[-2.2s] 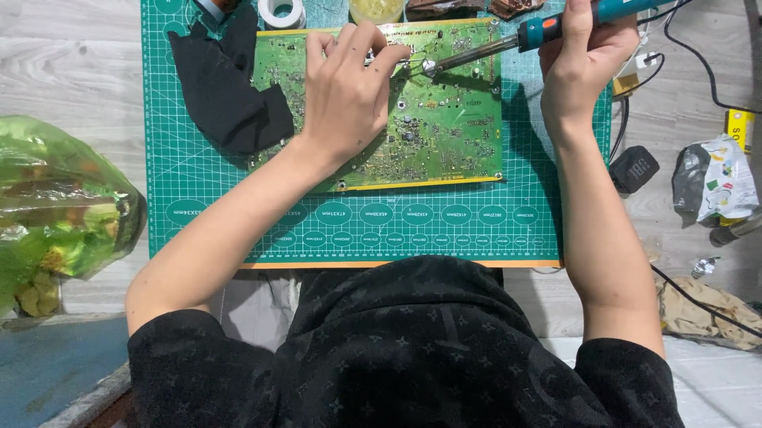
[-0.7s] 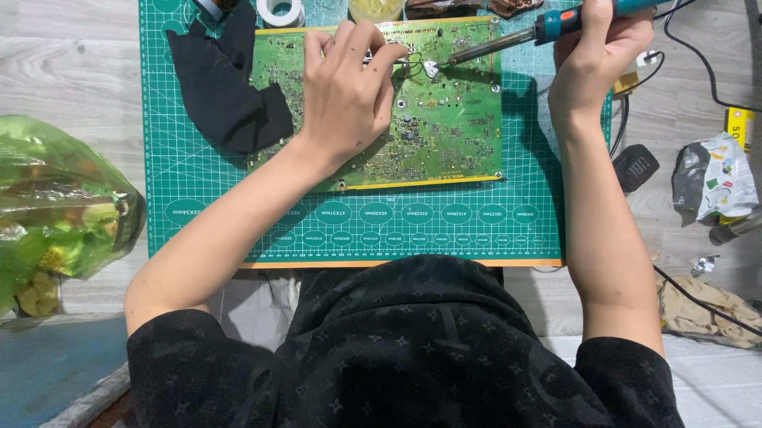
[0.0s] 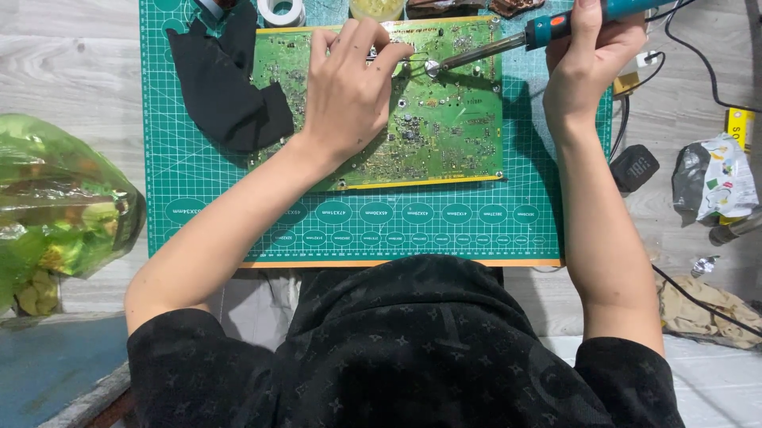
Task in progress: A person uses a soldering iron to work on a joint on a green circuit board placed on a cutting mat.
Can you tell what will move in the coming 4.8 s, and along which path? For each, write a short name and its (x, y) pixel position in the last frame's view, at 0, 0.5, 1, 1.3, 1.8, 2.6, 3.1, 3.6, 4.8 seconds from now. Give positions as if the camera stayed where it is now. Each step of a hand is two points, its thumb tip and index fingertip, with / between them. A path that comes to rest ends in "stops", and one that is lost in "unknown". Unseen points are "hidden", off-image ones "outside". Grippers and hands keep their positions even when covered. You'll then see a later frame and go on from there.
right hand: (590, 8)/(604, 1) (586, 7)/(599, 2) (583, 5)/(591, 1) (588, 9)/(601, 1) (588, 6)/outside (590, 9)/(603, 1) (580, 1)/(586, 2) stops

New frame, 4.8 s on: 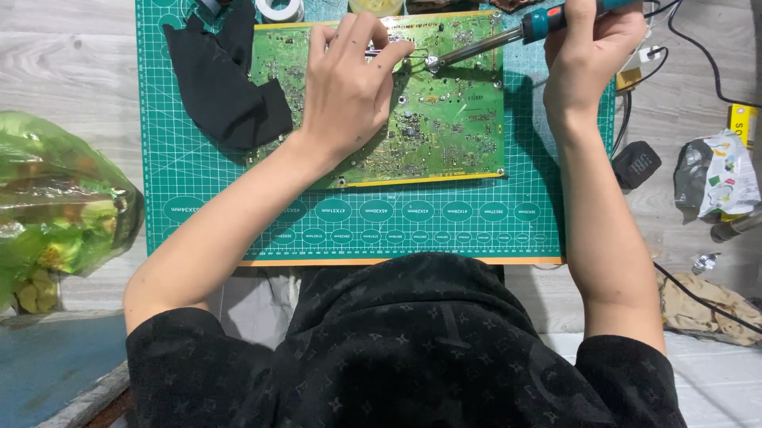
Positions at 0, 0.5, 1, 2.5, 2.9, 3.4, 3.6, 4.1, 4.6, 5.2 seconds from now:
teal soldering iron: (533, 26) (539, 25) (553, 20) (547, 26) (540, 31) (544, 28) (540, 29) (542, 29) (540, 28) (545, 24)
right hand: outside outside outside (603, 4)/outside (596, 6)/outside (600, 5)/outside (597, 7)/outside (598, 6)/outside (594, 7)/outside outside/(609, 0)

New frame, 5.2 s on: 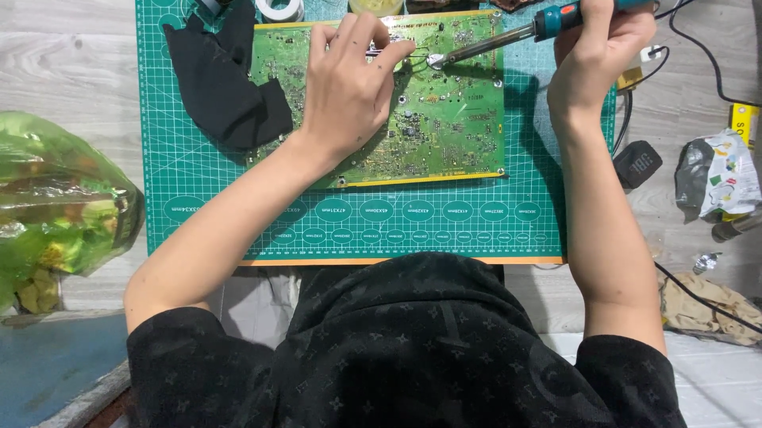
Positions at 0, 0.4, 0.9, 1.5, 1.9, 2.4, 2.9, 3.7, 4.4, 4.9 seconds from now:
teal soldering iron: (545, 24) (551, 22) (553, 28) (561, 20) (558, 19) (554, 25) (559, 24) (556, 19) (550, 19) (549, 18)
right hand: outside/(610, 0) outside outside outside outside (613, 3)/outside outside outside/(607, 3) outside/(595, 0) outside/(597, 3)

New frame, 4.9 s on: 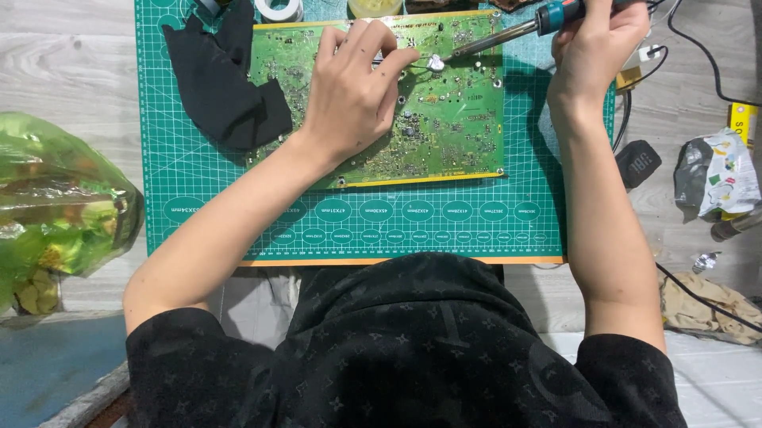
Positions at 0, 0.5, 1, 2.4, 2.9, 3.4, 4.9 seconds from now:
teal soldering iron: (549, 18) (551, 16) (546, 11) (599, 3) (575, 12) (567, 14) (553, 16)
right hand: outside/(597, 3) outside outside outside outside outside outside/(613, 2)

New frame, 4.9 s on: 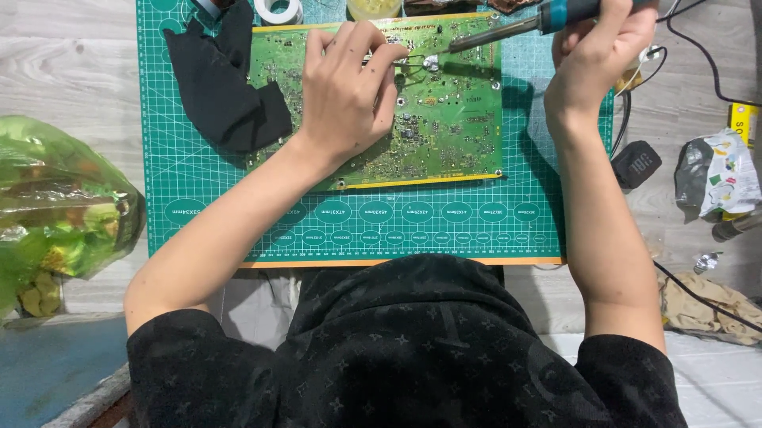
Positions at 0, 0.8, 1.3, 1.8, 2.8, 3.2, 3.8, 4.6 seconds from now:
right hand: outside/(612, 2) outside/(603, 1) outside/(602, 1) outside outside/(592, 0) outside/(593, 3) outside/(592, 0) outside

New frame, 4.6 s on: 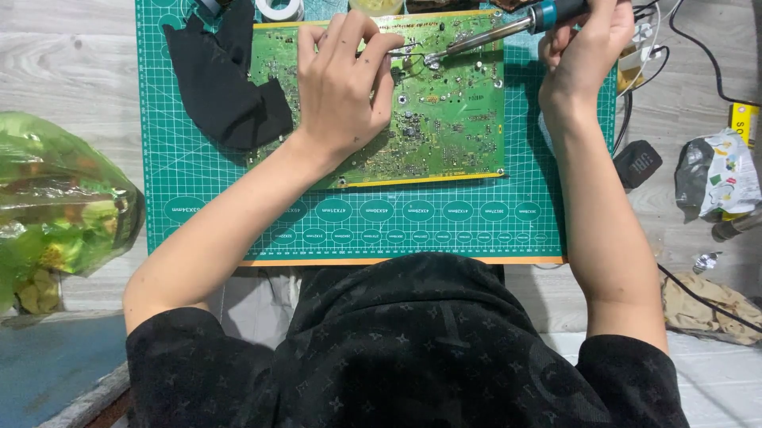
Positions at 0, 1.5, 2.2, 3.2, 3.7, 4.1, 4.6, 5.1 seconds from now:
teal soldering iron: (542, 15) (536, 19) (545, 15) (544, 18) (543, 20) (544, 20) (549, 23) (557, 21)

